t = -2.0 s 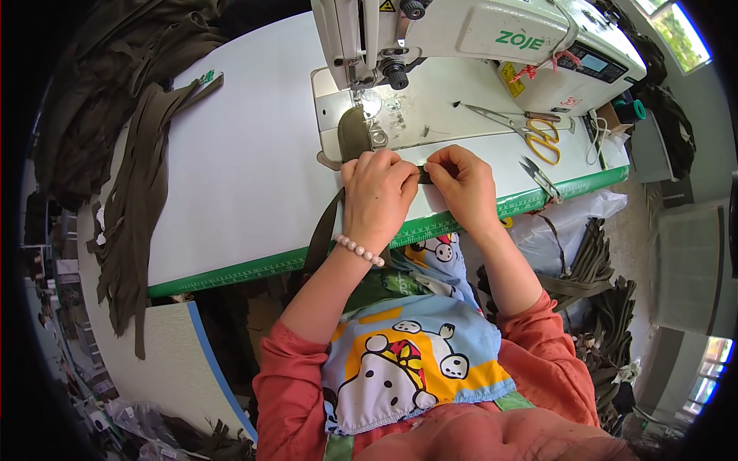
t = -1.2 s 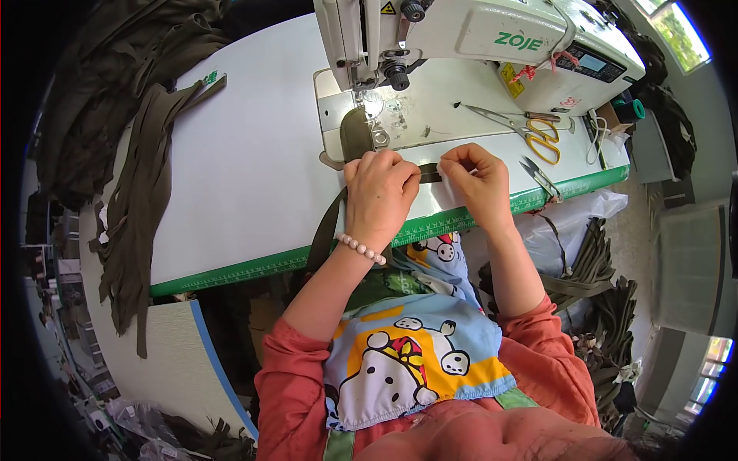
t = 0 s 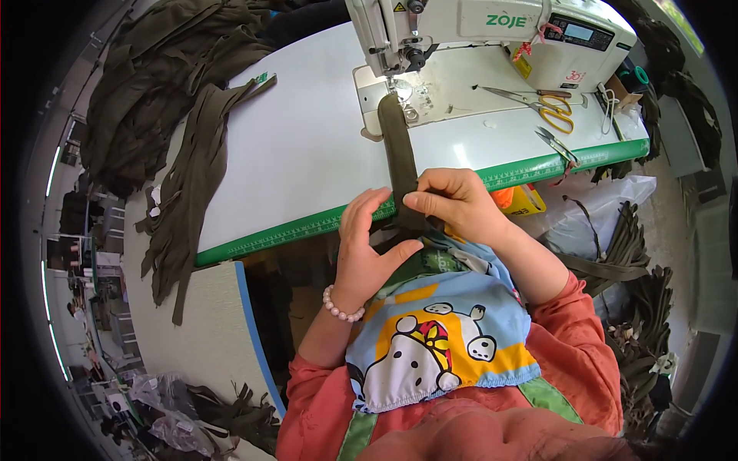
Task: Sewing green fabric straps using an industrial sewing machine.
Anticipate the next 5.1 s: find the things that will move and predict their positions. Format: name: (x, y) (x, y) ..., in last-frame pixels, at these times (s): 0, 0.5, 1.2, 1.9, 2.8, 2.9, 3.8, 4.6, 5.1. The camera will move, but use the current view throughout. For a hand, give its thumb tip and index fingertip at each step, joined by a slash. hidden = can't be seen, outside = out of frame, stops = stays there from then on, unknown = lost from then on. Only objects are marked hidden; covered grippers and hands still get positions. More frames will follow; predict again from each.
olive green zipper tape: (404, 217) (392, 204) (400, 212) (399, 210) (403, 209) (404, 209) (398, 219) (395, 213) (392, 199)
right hand: (408, 198)/(418, 208) (419, 192)/(410, 182) (418, 208)/(415, 199) (414, 205)/(409, 202) (424, 202)/(424, 209) (425, 199)/(427, 208) (416, 212)/(418, 220) (415, 212)/(414, 215) (410, 198)/(413, 200)

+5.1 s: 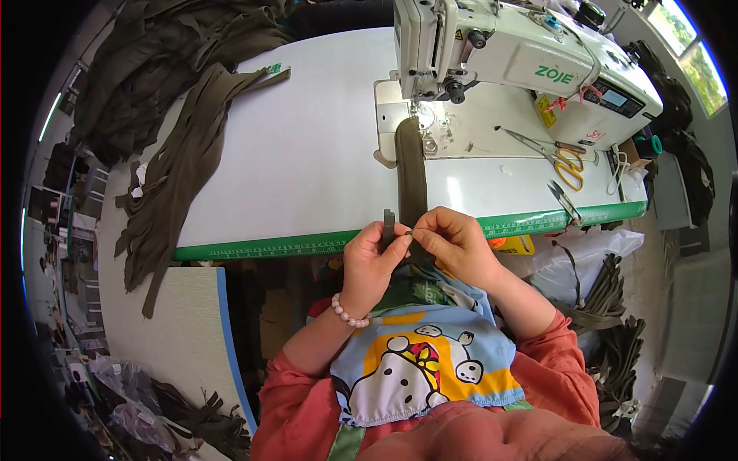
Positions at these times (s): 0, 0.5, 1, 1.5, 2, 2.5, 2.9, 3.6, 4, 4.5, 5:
olive green fabric strap: (412, 184) (418, 196) (419, 195) (422, 193) (421, 195) (421, 194) (421, 196) (419, 191) stops
olive green zipper tape: (398, 232) (399, 202) (403, 208) (406, 208) (405, 209) (403, 209) (403, 211) (402, 204) stops
left hand: (405, 238)/(405, 233) (402, 164)/(377, 129) (407, 181)/(411, 151) (409, 187)/(414, 153) (409, 188)/(413, 154) (408, 186)/(412, 153) (408, 185)/(413, 153) (405, 182)/(410, 146) unknown
right hand: (417, 234)/(418, 236) (419, 138)/(423, 140) (422, 144)/(427, 144) (423, 143)/(428, 146) (420, 144)/(426, 145) (421, 146)/(427, 144) (433, 147)/(423, 137) (439, 155)/(418, 136) (440, 152)/(418, 130) (437, 149)/(418, 127) (437, 149)/(418, 124)

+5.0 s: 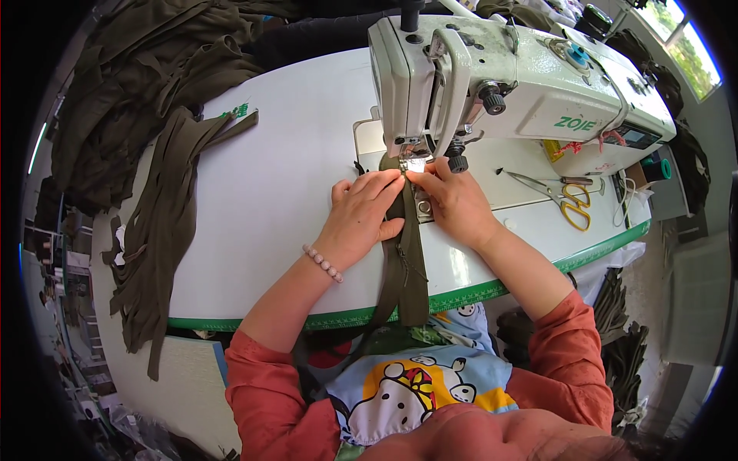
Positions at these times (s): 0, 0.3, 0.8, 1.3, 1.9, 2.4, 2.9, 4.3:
olive green fabric strap: (415, 248) (415, 246) (415, 248) (415, 246) (414, 250) (414, 250) (416, 252) (417, 267)
left hand: (391, 225)/(399, 183) (396, 223)/(400, 183) (391, 225)/(400, 182) (397, 218)/(399, 181) (393, 207)/(399, 194) (397, 217)/(404, 207) (405, 228)/(405, 206) (417, 304)/(420, 308)
right hand: (432, 197)/(409, 173) (433, 197)/(410, 174) (432, 198)/(409, 174) (431, 197)/(409, 172) (437, 213)/(414, 205) (439, 208)/(414, 194) (440, 206)/(410, 188) (437, 296)/(427, 284)

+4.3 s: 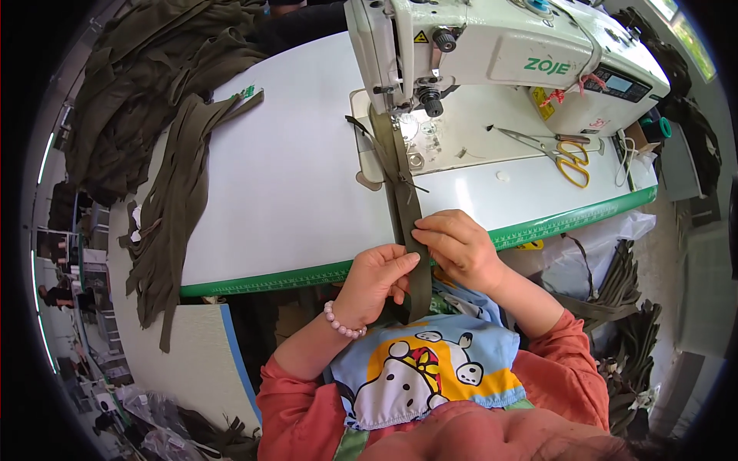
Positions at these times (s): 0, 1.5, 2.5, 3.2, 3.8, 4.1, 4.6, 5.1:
olive green fabric strap: (412, 219) (401, 207) (402, 189) (400, 181) (400, 179) (400, 188) (401, 191) (393, 186)
olive green zipper tape: (398, 219) (389, 212) (389, 196) (388, 183) (388, 180) (390, 197) (391, 201) (384, 197)
left hand: (412, 255)/(417, 262) (395, 194)/(396, 165) (392, 168)/(396, 141) (386, 136)/(380, 136) (361, 109)/(359, 104) (393, 179)/(391, 156) (398, 184)/(399, 156) (393, 169)/(395, 141)
right hand: (433, 249)/(420, 234) (426, 273)/(407, 249) (425, 240)/(410, 218) (423, 236)/(410, 220) (422, 239)/(411, 220) (420, 240)/(408, 219) (421, 240)/(408, 221) (416, 233)/(403, 209)

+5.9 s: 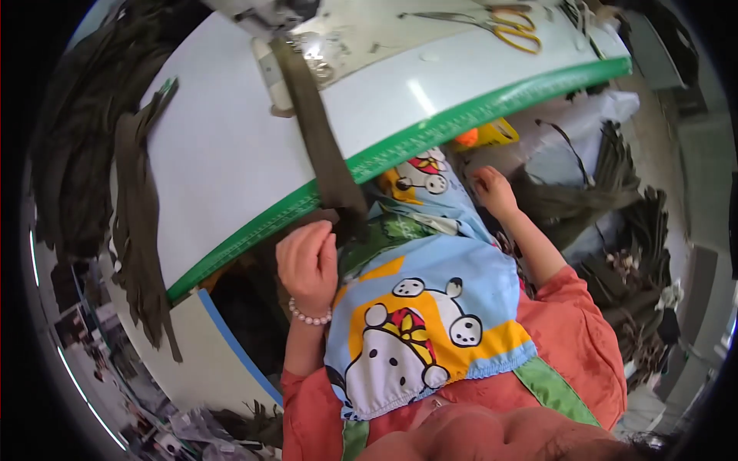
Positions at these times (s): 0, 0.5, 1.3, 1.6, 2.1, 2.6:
left hand: (332, 235)/(328, 227) (445, 140)/(482, 88) (469, 120)/(517, 71) (474, 121)/(524, 72) (467, 114)/(526, 72) (466, 111)/(528, 69)
right hand: (478, 183)/(475, 177) (488, 205)/(490, 206) (485, 203)/(489, 200) (476, 217)/(476, 220) (489, 254)/(497, 250) (490, 246)/(492, 247)

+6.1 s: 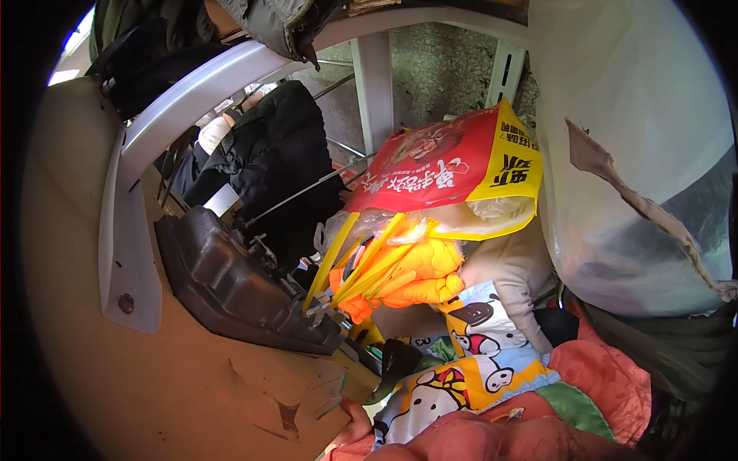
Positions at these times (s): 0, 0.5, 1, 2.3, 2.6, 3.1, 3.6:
olive green fabric strap: (312, 378) (312, 378) (312, 378) (312, 378) (312, 378) (312, 378) (342, 377)
olive green zipper tape: hidden hidden hidden (341, 344) (341, 344) (341, 344) (360, 338)
small metal thread snips: hidden hidden hidden (273, 361) (260, 342) (254, 360) (254, 360)
left hand: (339, 399)/(338, 397) (340, 384)/(265, 386) (341, 383)/(261, 414) (389, 386)/(373, 383) (404, 388)/(394, 392) (421, 375)/(407, 368) (411, 370)/(398, 363)

